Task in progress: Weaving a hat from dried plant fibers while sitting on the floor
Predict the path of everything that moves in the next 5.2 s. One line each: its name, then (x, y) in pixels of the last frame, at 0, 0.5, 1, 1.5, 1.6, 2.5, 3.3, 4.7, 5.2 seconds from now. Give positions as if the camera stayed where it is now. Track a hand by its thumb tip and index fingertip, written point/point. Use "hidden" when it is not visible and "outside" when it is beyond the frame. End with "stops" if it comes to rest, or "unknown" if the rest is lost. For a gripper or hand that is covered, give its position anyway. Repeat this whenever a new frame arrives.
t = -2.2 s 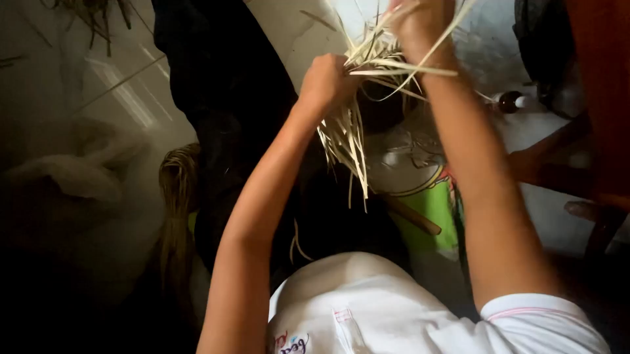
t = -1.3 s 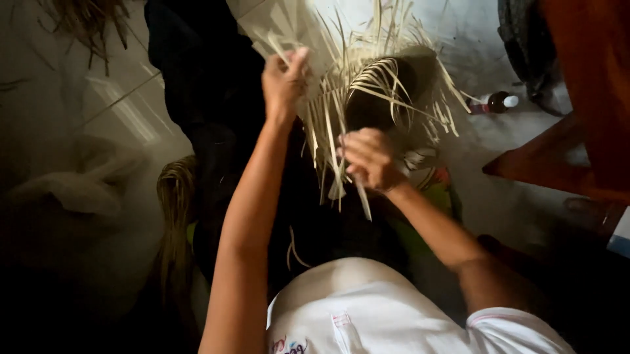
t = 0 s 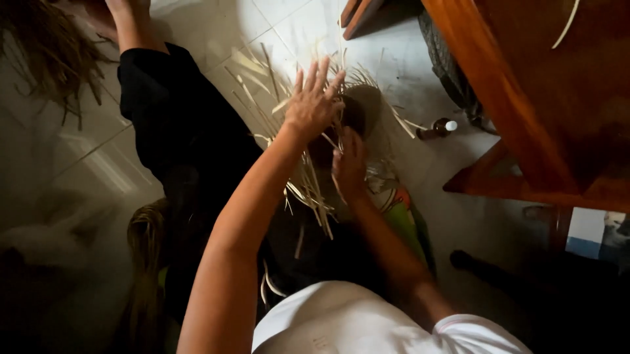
partly woven straw hat: (330, 116) (337, 122) (321, 126) stops
folded bundle of dried fibers: (145, 248) (145, 248) (145, 248) (145, 248) (145, 248) (147, 248) (135, 246) (147, 238) (157, 241)
single long fiber strip: hidden hidden hidden hidden hidden hidden hidden (156, 242) (270, 186)
left hand: (342, 101)/(341, 71) (343, 115)/(354, 85) (242, 157)/(254, 149) (81, 232)/(85, 236) (104, 236)/(104, 239) (145, 262)/(142, 255) (131, 257)/(147, 244) (142, 253)/(155, 243) (155, 255)/(157, 245)
right hand: (336, 151)/(346, 129) (420, 202)/(426, 207) (314, 213)/(313, 211) (144, 223)/(148, 220) (159, 220)/(163, 218) (154, 199)/(140, 187) (154, 199)/(141, 188) (166, 238)/(176, 232) (400, 96)/(385, 90)

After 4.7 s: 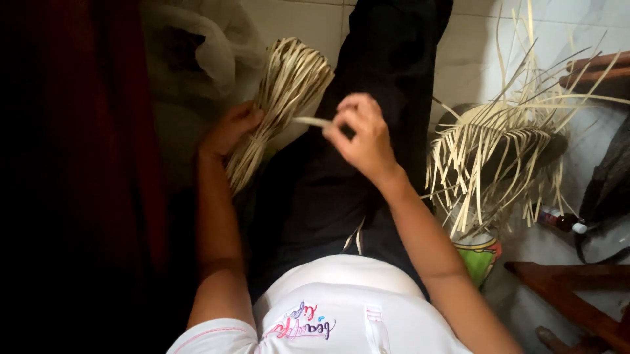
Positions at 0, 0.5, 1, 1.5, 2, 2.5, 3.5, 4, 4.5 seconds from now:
folded bundle of dried fibers: (278, 103) (273, 111) (291, 104) stops
single long fiber strip: (313, 122) (408, 151) (476, 127) (483, 225) (417, 79) (407, 170) (428, 182) (509, 148) (410, 67)
flat wooden scraper: hidden hidden hidden (500, 266) (433, 244) (494, 170) (489, 143) (616, 204) hidden
left hand: (262, 112)/(268, 110) (263, 121)/(259, 112) (424, 147)/(449, 123) (469, 224)/(475, 221) (432, 115)/(427, 115) (476, 143)/(468, 138) (486, 159)/(490, 160) (396, 94)/(402, 90) (355, 82)/(348, 77)
right hand: (326, 127)/(338, 129) outside (510, 212)/(525, 205) (507, 228)/(514, 224) (437, 258)/(437, 256) (481, 188)/(497, 167) (490, 152)/(469, 172) outside/(597, 210) (582, 205)/(563, 210)

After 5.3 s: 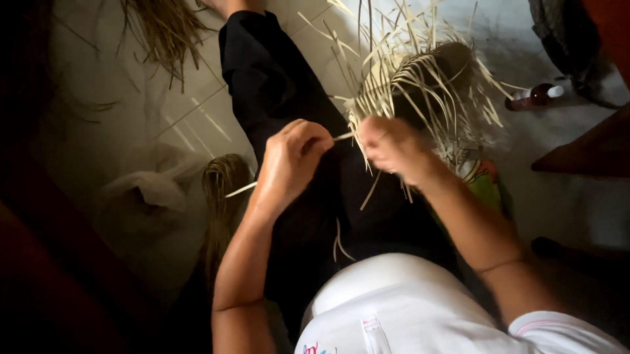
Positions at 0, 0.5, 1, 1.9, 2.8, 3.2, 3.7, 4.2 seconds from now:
single long fiber strip: (342, 138) (351, 101) (352, 111) (354, 131) (315, 173) (315, 119) (323, 109) (320, 127)
flat wooden scraper: hidden (578, 70) (514, 82) (410, 103) (337, 176) (336, 157) (361, 129) (331, 146)
left hand: (325, 144)/(328, 143) (217, 133)/(214, 127) (200, 117)/(196, 123) (316, 151)/(313, 144) (312, 165)/(322, 169) (316, 149)/(318, 138) (329, 160)/(326, 153) (335, 164)/(330, 161)
right hand: (364, 127)/(373, 151) (603, 44)/(564, 86) unknown

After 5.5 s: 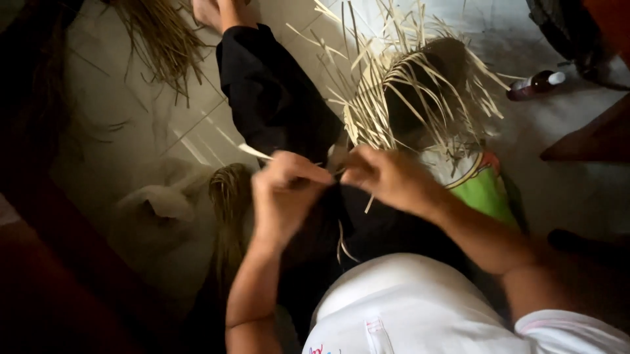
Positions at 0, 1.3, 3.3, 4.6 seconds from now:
single long fiber strip: (330, 175) (273, 107) (345, 186) (310, 179)
flat wooden scraper: (338, 159) hidden (474, 176) (474, 176)
left hand: (321, 173)/(319, 175) (150, 183)/(141, 184) (308, 211)/(308, 210) (290, 199)/(290, 202)
right hand: (349, 180)/(355, 167) (536, 120)/(545, 131) (565, 22)/(541, 1) (349, 136)/(346, 141)

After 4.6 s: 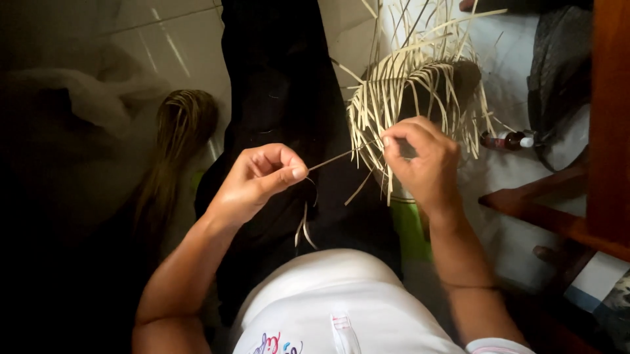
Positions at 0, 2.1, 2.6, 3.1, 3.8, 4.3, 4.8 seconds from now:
single long fiber strip: (335, 159) hidden hidden hidden (415, 79) (376, 83) (366, 88)
left hand: (306, 172)/(302, 175) (84, 159)/(84, 153) (83, 113)/(88, 106) (74, 121)/(54, 115) (405, 101)/(406, 82) (323, 87)/(317, 79) (354, 87)/(365, 75)

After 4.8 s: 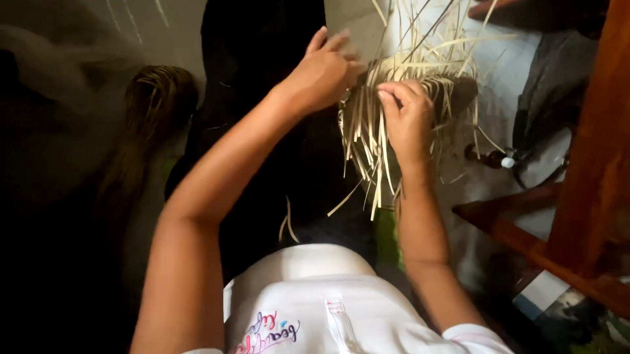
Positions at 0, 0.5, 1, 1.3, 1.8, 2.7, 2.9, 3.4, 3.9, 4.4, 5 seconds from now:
partly woven straw hat: (408, 88) (413, 88) (413, 88) (411, 91) (412, 89) (411, 91) (410, 91) (414, 89) (415, 84) (375, 124) (377, 114)
single long fiber strip: (360, 82) (350, 85) (334, 80) (332, 79) (333, 78) hidden hidden hidden hidden hidden hidden
left hand: (348, 80)/(360, 70) (325, 77)/(325, 80) (334, 112)/(342, 107) (344, 107)/(353, 100) (344, 102)/(357, 92) (364, 88)/(369, 78) (366, 84)/(370, 79) (373, 79)/(369, 81) (373, 77)/(372, 77) (359, 118)/(359, 109) (349, 115)/(347, 114)
right hand: (381, 94)/(380, 88) (382, 95)/(384, 94) (377, 97)/(382, 99) (375, 95)/(379, 96) (381, 91)/(383, 92) (381, 92)/(384, 94) (403, 86)/(402, 90) (421, 109)/(418, 123) (378, 62)/(404, 68) (373, 120)/(362, 108) (368, 91)/(371, 86)

